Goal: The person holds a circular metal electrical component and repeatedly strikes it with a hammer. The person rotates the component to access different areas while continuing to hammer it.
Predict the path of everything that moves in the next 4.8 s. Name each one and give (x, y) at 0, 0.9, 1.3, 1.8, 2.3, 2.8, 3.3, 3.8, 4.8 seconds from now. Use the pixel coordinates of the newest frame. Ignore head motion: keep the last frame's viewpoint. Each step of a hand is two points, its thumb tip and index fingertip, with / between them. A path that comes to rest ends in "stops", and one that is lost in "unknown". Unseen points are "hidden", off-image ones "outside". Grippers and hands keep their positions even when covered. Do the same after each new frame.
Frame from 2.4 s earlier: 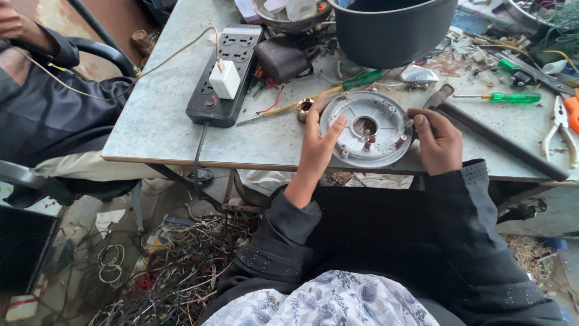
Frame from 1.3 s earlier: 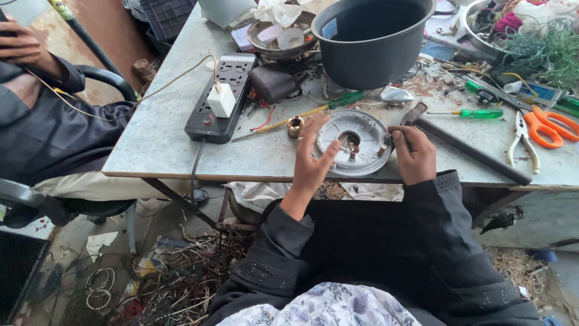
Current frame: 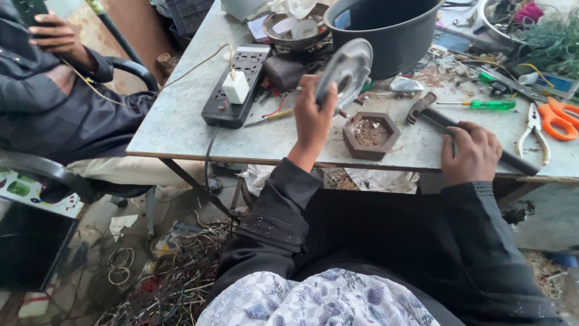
round silver metal heating plate: (345, 75) (362, 89) (328, 101) (334, 100) (339, 96) stops
left hand: (332, 88)/(328, 80) (356, 107)/(356, 82) (310, 104)/(326, 92) (317, 104)/(328, 97) (321, 107)/(332, 96) (331, 108)/(333, 89) (325, 107)/(330, 95) (318, 118)/(321, 103) (327, 108)/(336, 110)
right hand: (448, 140)/(450, 135) (448, 143)/(451, 135) (447, 144)/(451, 137) (447, 141)/(451, 137) (449, 141)/(452, 137) (459, 144)/(457, 139) (459, 147)/(456, 138) (424, 175)/(443, 155) (412, 177)/(445, 147)

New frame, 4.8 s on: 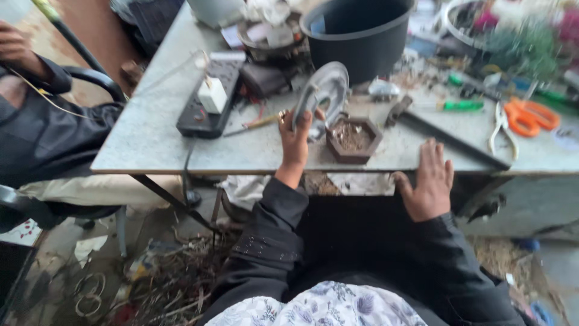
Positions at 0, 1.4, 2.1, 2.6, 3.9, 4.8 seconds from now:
right hand: (397, 176)/(426, 145) (387, 188)/(421, 154) (386, 188)/(418, 154) (377, 200)/(392, 160) (376, 198)/(395, 161) (403, 206)/(479, 166)

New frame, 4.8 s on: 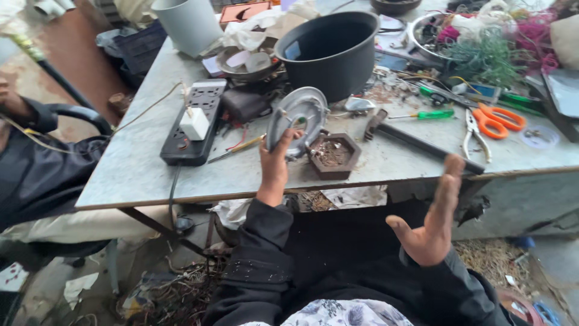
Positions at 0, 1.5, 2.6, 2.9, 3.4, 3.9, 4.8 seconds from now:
round silver metal heating plate: (298, 122) (315, 123) (308, 119) stops
left hand: (294, 132)/(299, 134) (305, 133)/(309, 136) (299, 128)/(304, 132) (304, 134)/(309, 133) (306, 132)/(311, 133) (302, 132)/(306, 127) (300, 133)/(305, 133)
right hand: (388, 219)/(453, 178) (369, 211)/(379, 179) (365, 228)/(388, 177) (382, 222)/(404, 176) (360, 234)/(375, 187) (386, 221)/(390, 197) (393, 233)/(389, 219)

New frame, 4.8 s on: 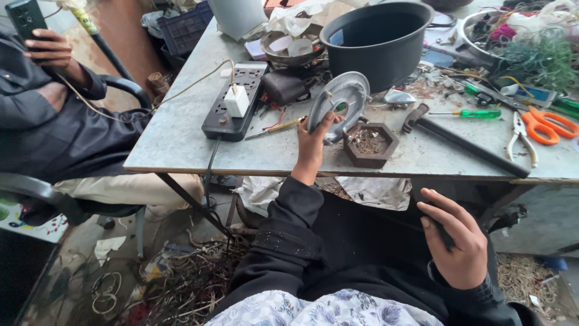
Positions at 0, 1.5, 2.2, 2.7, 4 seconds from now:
left hand: (330, 116)/(333, 117) (329, 116)/(329, 112) (330, 117)/(335, 117) (330, 115)/(335, 119) (323, 107)/(330, 97)
right hand: (424, 218)/(421, 203) (527, 274)/outside (449, 271)/(465, 245) (427, 244)/(425, 224) (432, 142)/(437, 130)

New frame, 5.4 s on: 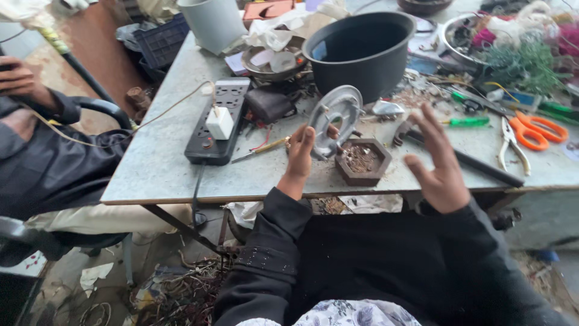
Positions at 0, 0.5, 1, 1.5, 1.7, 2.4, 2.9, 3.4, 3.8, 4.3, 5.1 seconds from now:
round silver metal heating plate: (335, 121) (331, 119) (316, 122) (329, 122) (327, 118) (331, 117) (329, 116) (330, 117) (332, 114) stops
left hand: (306, 133)/(326, 133) (307, 128)/(325, 128) (290, 135)/(292, 129) (305, 121)/(317, 112) (307, 119)/(319, 113) (307, 125)/(313, 124) (308, 121)/(325, 128) (319, 130)/(325, 115) (334, 133)/(330, 110) (351, 132)/(343, 107) (338, 139)/(330, 114)
right hand: (402, 155)/(413, 114) (503, 194)/(527, 142) (387, 131)/(401, 80) (436, 150)/(441, 138) (438, 149)/(442, 139) (433, 152)/(439, 144) (434, 147)/(440, 139) (435, 146)/(442, 139) (436, 145)/(442, 139) (445, 141)/(453, 133) (407, 135)/(430, 100)

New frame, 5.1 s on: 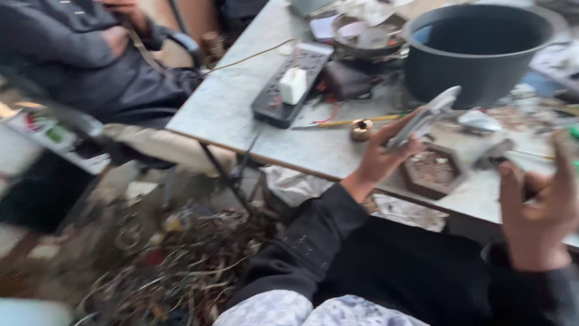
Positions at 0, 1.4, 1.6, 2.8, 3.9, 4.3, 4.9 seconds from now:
round silver metal heating plate: (423, 118) (419, 116) (419, 115) (416, 119) (409, 115) (412, 114) (407, 116)
left hand: (418, 142)/(418, 113) (419, 139)/(418, 105) (420, 139)/(419, 103) (413, 132)/(414, 122) (408, 129)/(410, 120) (408, 132)/(406, 113) (399, 134)/(406, 130)
right hand: (506, 164)/(555, 132) (510, 184)/(515, 178) (511, 180)/(514, 177) outside outside/(578, 189) (530, 185)/(532, 189) (527, 195)/(542, 188)

